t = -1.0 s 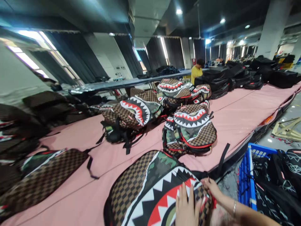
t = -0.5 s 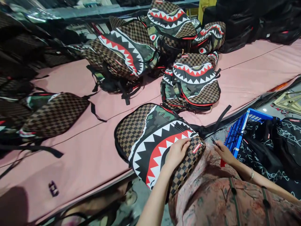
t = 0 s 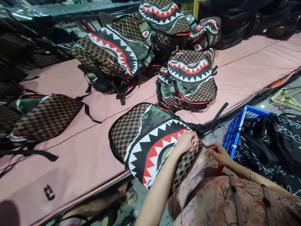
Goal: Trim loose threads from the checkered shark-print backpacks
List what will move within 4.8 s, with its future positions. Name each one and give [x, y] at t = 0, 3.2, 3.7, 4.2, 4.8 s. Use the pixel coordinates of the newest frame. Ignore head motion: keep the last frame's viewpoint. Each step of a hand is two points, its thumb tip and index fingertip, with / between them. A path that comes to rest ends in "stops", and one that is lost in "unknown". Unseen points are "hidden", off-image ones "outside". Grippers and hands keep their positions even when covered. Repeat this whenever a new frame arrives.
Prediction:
checkered shark-print backpack: [154, 148] [148, 137] [153, 148] stops
left hand: [196, 139]/[196, 141] [188, 142]/[190, 141] [189, 141]/[190, 144] [179, 143]/[178, 143] [181, 155]/[182, 157]

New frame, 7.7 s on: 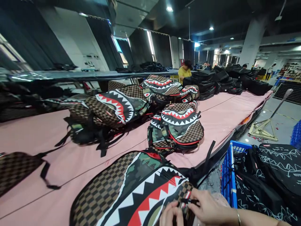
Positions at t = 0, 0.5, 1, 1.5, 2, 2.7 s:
checkered shark-print backpack: hidden [140, 187] [144, 212] [146, 208] stops
right hand: [191, 206]/[190, 202] [193, 183]/[193, 180] [196, 180]/[196, 179] [197, 178]/[197, 176] [195, 181]/[196, 178] [194, 183]/[195, 181]

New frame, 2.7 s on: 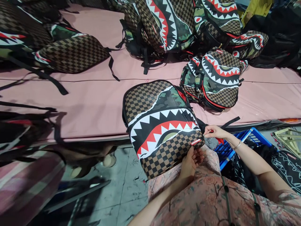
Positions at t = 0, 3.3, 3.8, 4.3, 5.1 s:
checkered shark-print backpack: [162, 127] [163, 141] [166, 142] [163, 150] [168, 150]
small black thread snips: hidden [203, 136] [206, 140] [196, 146] [165, 167]
right hand: [205, 137]/[206, 136] [198, 135]/[197, 137] [201, 141]/[200, 139] unknown

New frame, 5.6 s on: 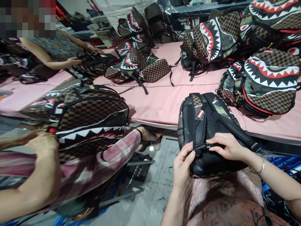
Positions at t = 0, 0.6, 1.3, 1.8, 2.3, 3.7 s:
checkered shark-print backpack: [211, 135] [212, 135] [212, 135] [214, 124] [213, 123] [208, 136]
small black thread snips: [209, 146] [210, 144] [208, 146] [202, 126] hidden [189, 137]
left hand: [194, 153]/[195, 147] [191, 153]/[192, 146] [192, 152]/[192, 145] [212, 133]/[203, 122] [209, 126]/[206, 118] [182, 144]/[185, 142]
right hand: [211, 149]/[207, 144] [215, 146]/[211, 142] [213, 148]/[210, 145] [191, 137]/[197, 135] unknown

